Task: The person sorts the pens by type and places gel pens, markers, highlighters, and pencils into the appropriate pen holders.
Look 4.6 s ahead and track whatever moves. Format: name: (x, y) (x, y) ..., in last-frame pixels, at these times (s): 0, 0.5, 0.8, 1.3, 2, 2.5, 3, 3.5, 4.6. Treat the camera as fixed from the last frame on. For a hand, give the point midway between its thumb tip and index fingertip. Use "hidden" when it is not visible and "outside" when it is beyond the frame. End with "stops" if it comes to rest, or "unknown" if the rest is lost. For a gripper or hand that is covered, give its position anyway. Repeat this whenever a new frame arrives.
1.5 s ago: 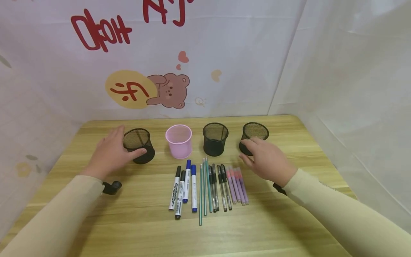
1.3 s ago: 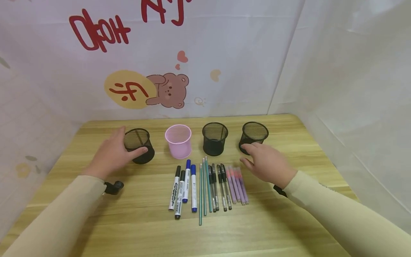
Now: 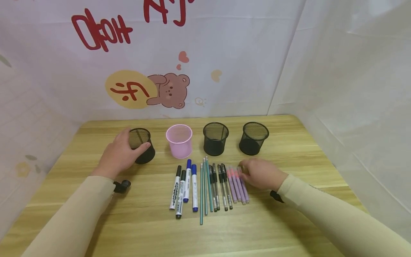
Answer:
purple highlighter with pink tip: (243, 185) (245, 185) (250, 185) (250, 180) (242, 165) (234, 154) (223, 145) (201, 138) (165, 126)
right hand: (241, 172) (242, 173) (243, 171) (243, 165) (237, 151) (232, 143) (226, 134) (209, 125) (171, 115)

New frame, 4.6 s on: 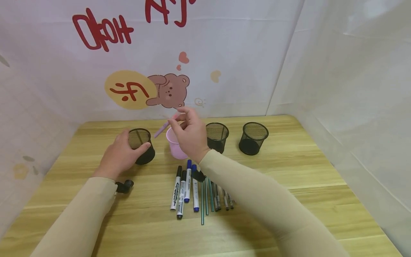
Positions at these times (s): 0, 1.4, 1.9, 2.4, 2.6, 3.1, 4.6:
purple highlighter with pink tip: (167, 125) (155, 134) (153, 136) hidden hidden hidden hidden
right hand: (173, 115) (159, 127) (156, 133) (164, 131) (173, 128) (202, 127) (236, 170)

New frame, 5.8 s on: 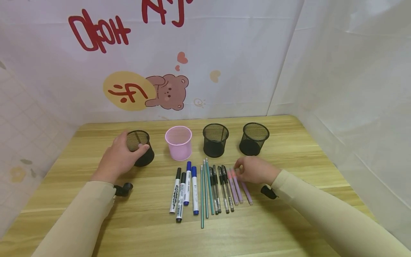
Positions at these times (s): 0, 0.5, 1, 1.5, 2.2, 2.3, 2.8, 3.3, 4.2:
purple highlighter with pink tip: (245, 188) (247, 187) (247, 181) (240, 172) (230, 163) (229, 161) (221, 155) (206, 150) (176, 134)
right hand: (238, 173) (240, 173) (241, 167) (236, 158) (230, 150) (229, 149) (225, 143) (214, 139) (187, 126)

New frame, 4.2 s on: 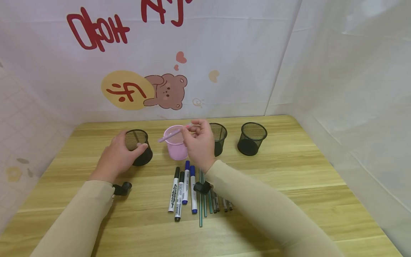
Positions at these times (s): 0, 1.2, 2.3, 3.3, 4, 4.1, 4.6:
purple highlighter with pink tip: (175, 133) (152, 137) (148, 140) (140, 141) stops
right hand: (186, 125) (161, 131) (154, 137) (164, 139) (218, 151) (223, 154) (232, 169)

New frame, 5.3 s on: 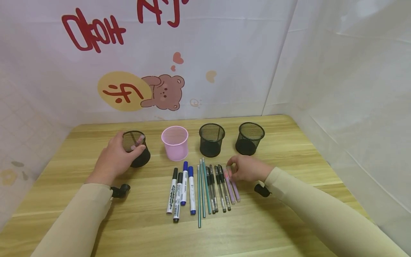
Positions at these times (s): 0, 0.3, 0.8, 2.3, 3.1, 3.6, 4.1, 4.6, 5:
purple highlighter with pink tip: (234, 184) (237, 184) (237, 183) (238, 179) (235, 170) (228, 165) (218, 158) (206, 150) (197, 142)
right hand: (230, 174) (231, 174) (231, 174) (233, 169) (229, 158) (226, 152) (220, 146) (212, 139) (205, 132)

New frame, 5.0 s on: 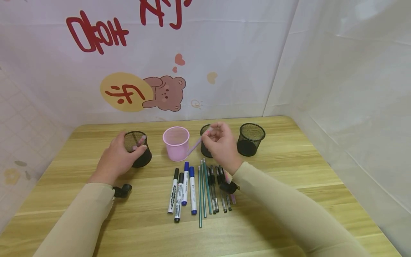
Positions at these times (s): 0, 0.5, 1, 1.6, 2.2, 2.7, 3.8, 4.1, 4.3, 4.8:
purple highlighter with pink tip: (198, 142) (184, 136) (168, 133) (158, 134) (149, 139) (147, 141) (134, 149) stops
right hand: (206, 133) (194, 128) (179, 126) (164, 130) (158, 133) (154, 137) (203, 143) (215, 152) (221, 158) (225, 172)

